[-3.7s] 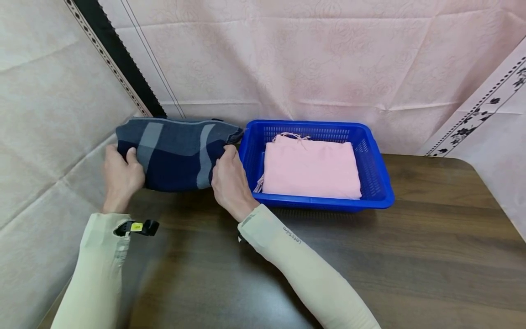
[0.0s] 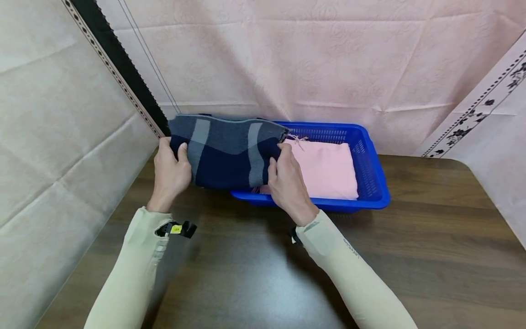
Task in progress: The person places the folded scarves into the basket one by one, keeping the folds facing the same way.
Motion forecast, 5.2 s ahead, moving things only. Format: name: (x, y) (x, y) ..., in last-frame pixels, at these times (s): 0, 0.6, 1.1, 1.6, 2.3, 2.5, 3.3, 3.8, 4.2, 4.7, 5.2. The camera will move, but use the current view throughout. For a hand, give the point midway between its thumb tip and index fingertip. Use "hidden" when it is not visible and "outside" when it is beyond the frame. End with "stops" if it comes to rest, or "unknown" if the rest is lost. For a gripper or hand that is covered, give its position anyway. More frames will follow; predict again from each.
folded navy and gray plaid scarf: (225, 153) (234, 154) (245, 155) (254, 154) (267, 154) (269, 154) (281, 154) (294, 153) (301, 158) (302, 160) (304, 162)
left hand: (179, 141) (189, 141) (201, 142) (210, 142) (224, 140) (227, 142) (240, 139) (248, 139) (254, 142) (257, 143) (256, 148)
right hand: (272, 151) (281, 152) (292, 152) (302, 152) (316, 153) (319, 153) (332, 151) (344, 146) (349, 148) (351, 150) (357, 154)

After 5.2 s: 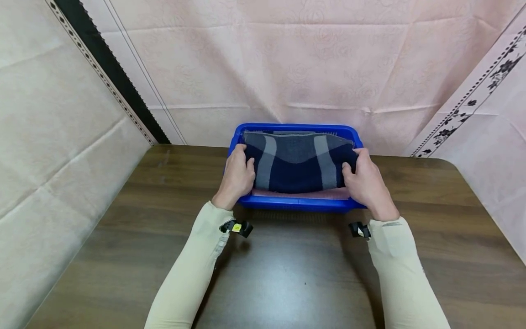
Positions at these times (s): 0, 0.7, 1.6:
right hand: (347, 155) (342, 169) unknown

